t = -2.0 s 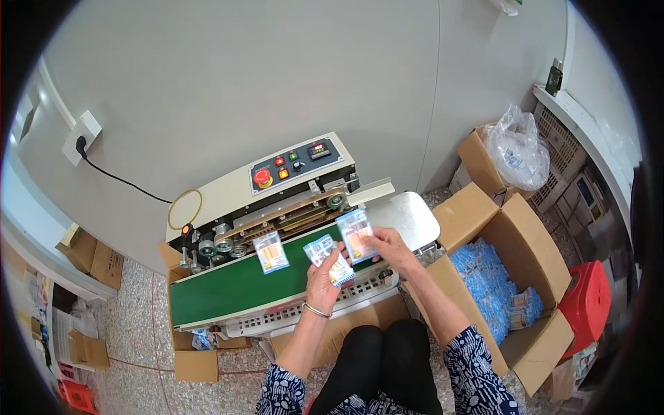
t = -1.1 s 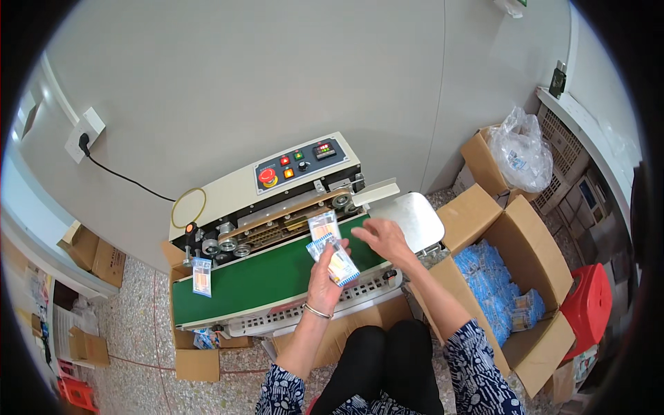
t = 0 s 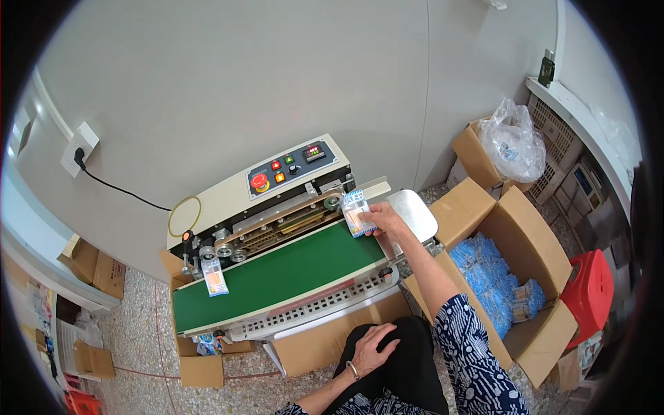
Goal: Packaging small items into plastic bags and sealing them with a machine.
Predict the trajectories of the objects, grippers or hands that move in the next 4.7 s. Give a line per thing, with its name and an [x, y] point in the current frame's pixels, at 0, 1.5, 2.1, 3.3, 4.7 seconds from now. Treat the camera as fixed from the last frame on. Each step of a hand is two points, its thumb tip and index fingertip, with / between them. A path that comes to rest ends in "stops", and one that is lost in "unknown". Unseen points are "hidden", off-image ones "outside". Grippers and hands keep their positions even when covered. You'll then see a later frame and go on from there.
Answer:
stack of blue-edged packets: [528, 298] [528, 298] [524, 309] [529, 306] [390, 383]
blue-edged plastic packet: [357, 213] [370, 262] [370, 262] hidden hidden
left hand: [397, 341]/[394, 326] [385, 336]/[385, 324] [387, 339]/[385, 325] [390, 336]/[388, 323] [381, 392]/[366, 350]
right hand: [359, 214]/[358, 217] [361, 230]/[374, 226] [516, 300]/[520, 288] [516, 301]/[521, 299] [399, 383]/[375, 361]

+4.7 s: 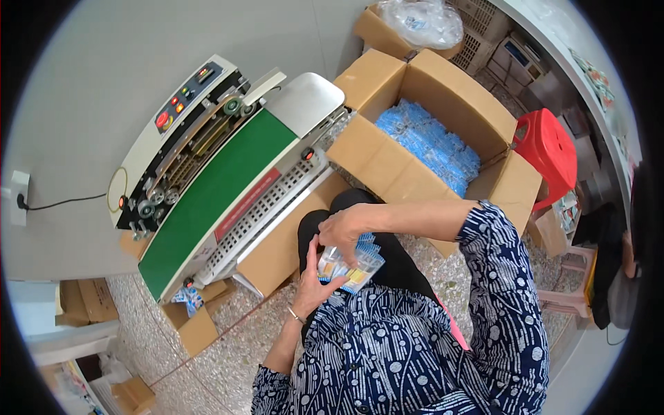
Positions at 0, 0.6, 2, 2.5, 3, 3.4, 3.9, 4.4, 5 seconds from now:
stack of blue-edged packets: [351, 265] [349, 256] stops
blue-edged plastic packet: hidden hidden [406, 226] [249, 105] [185, 64] [193, 78] [189, 82] [104, 227] [104, 227]
blue-edged plastic packet: hidden hidden hidden hidden [308, 248] [306, 244] [308, 243] [281, 200] [264, 162]
left hand: [347, 278]/[316, 239] [341, 276]/[315, 247] [358, 289]/[355, 279] [338, 280]/[335, 265] [310, 256]/[306, 241] [309, 251]/[304, 237] [310, 249]/[305, 234] [279, 205]/[274, 190] [265, 164]/[257, 154]
right hand: [360, 263]/[330, 248] [383, 281]/[398, 273] [406, 232]/[402, 229] [321, 144]/[316, 146] [287, 111]/[287, 114] [277, 108]/[284, 109] [269, 114]/[273, 115] [250, 123]/[262, 124] [275, 164]/[276, 166]

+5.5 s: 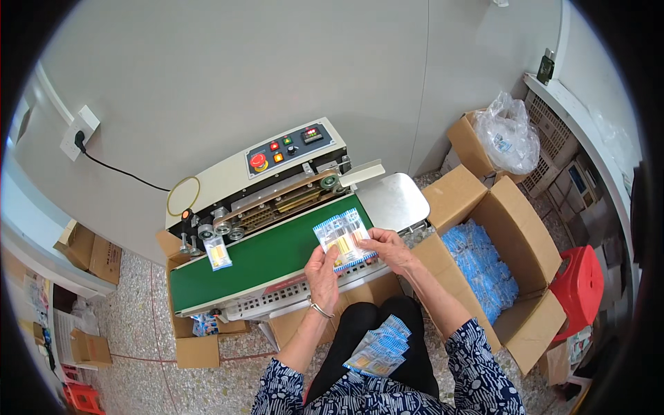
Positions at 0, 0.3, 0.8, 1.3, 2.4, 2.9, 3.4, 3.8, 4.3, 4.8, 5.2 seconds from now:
blue-edged plastic packet: [356, 234] [353, 216] [343, 196] [213, 271] [213, 271] [213, 271] hidden hidden hidden hidden hidden
blue-edged plastic packet: [335, 244] [322, 246] [323, 262] [327, 245] [301, 215] [301, 215] [301, 215] [301, 215] hidden hidden hidden
blue-edged plastic packet: hidden hidden hidden hidden hidden hidden [374, 306] [369, 288] [365, 193] [346, 193] [226, 271]
left hand: [335, 248]/[336, 241] [319, 251]/[319, 243] [319, 268]/[319, 260] [320, 246]/[322, 240] [353, 309]/[353, 301] [362, 341]/[363, 332] [355, 299]/[358, 293] [365, 289]/[361, 276] [352, 304]/[352, 296] [360, 314]/[359, 305] [358, 315]/[358, 307]
right hand: [361, 241]/[358, 241] [360, 227]/[358, 228] [351, 202]/[351, 203] [340, 227]/[342, 228] [342, 214]/[355, 209] [423, 309]/[423, 305] [376, 318]/[379, 302] [370, 295]/[366, 295] [363, 204]/[363, 208] [346, 201]/[352, 202] [322, 218]/[341, 214]

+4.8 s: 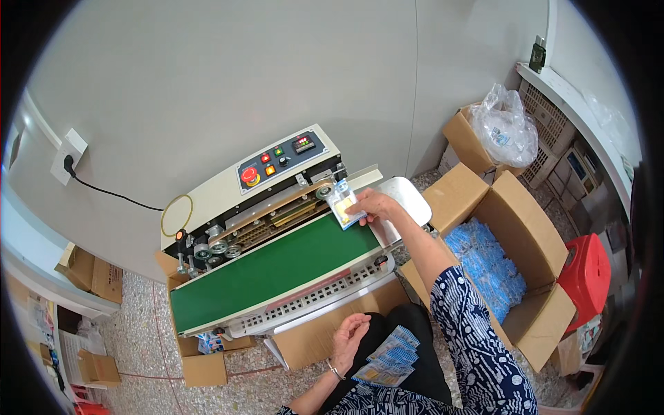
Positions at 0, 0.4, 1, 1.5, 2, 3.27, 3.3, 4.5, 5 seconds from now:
blue-edged plastic packet: [345, 205] [224, 295] [224, 295] [224, 295] [224, 295] hidden hidden hidden hidden
blue-edged plastic packet: hidden hidden hidden [392, 300] [409, 277] [331, 214] [329, 216] [218, 273] [218, 273]
blue-edged plastic packet: hidden hidden hidden hidden hidden [375, 321] [375, 319] [360, 261] [361, 245]
left hand: [367, 325]/[366, 316] [366, 327]/[366, 318] [403, 330]/[401, 324] [377, 288]/[375, 280] [388, 341]/[388, 330] [364, 319]/[367, 311] [363, 316]/[366, 309] [340, 259]/[344, 255] [318, 255]/[325, 254]
right hand: [347, 210]/[353, 211] [323, 229]/[342, 224] [431, 300]/[432, 298] [391, 305]/[388, 308] [408, 284]/[407, 290] [330, 220]/[336, 224] [327, 221]/[334, 227] [369, 260]/[366, 259] [370, 249]/[368, 255]

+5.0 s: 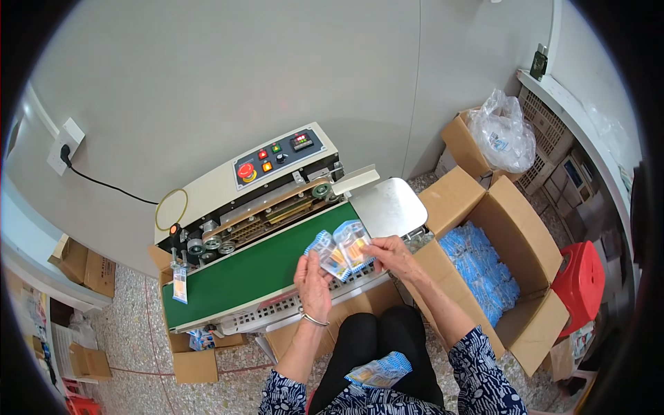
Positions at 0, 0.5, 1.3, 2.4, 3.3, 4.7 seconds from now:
stack of blue-edged packets: [380, 371] [380, 371] [380, 371] [380, 371] [379, 366] [348, 330]
blue-edged plastic packet: [355, 245] [347, 202] [269, 241] [269, 241] hidden hidden
blue-edged plastic packet: [328, 256] [317, 287] [353, 218] [275, 238] [275, 238] hidden
left hand: [311, 253]/[318, 252] [295, 283]/[299, 277] [327, 250]/[329, 244] [358, 353]/[359, 342] [382, 370]/[380, 350] [340, 334]/[339, 319]
right hand: [364, 248]/[361, 254] [353, 205]/[354, 211] [361, 224]/[356, 226] [417, 284]/[420, 279] [415, 360]/[411, 353] [364, 213]/[363, 218]

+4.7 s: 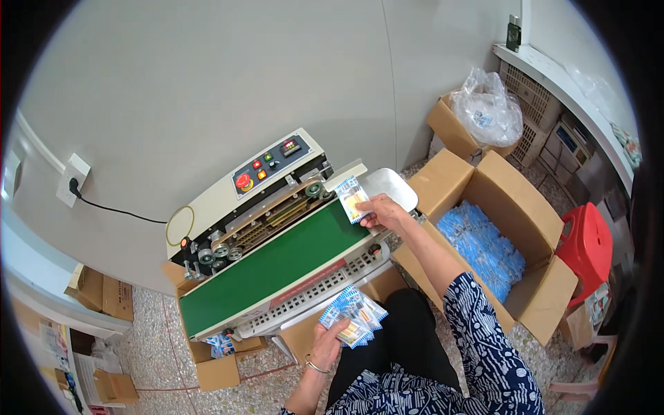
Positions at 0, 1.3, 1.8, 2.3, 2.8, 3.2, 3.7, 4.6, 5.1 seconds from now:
stack of blue-edged packets: [354, 316] [336, 258] [338, 256] [337, 262] [336, 268] [330, 255] [328, 261] [322, 261] [333, 265]
blue-edged plastic packet: [353, 199] [297, 223] [297, 223] [297, 223] [297, 223] hidden hidden hidden hidden
blue-edged plastic packet: hidden hidden [354, 245] [344, 194] [313, 217] [274, 240] [274, 240] [274, 240] hidden
blue-edged plastic packet: hidden hidden hidden hidden hidden [344, 241] [346, 211] [290, 229] [290, 229]
left hand: [347, 321]/[345, 308] [329, 264]/[324, 249] [336, 259]/[333, 246] unknown
right hand: [356, 205]/[357, 210] [354, 231]/[357, 243] [356, 245]/[351, 249] [345, 200]/[345, 203] [320, 215]/[325, 219] [351, 240]/[347, 248] [354, 214]/[352, 220] [339, 236]/[341, 241] [357, 241]/[354, 246]

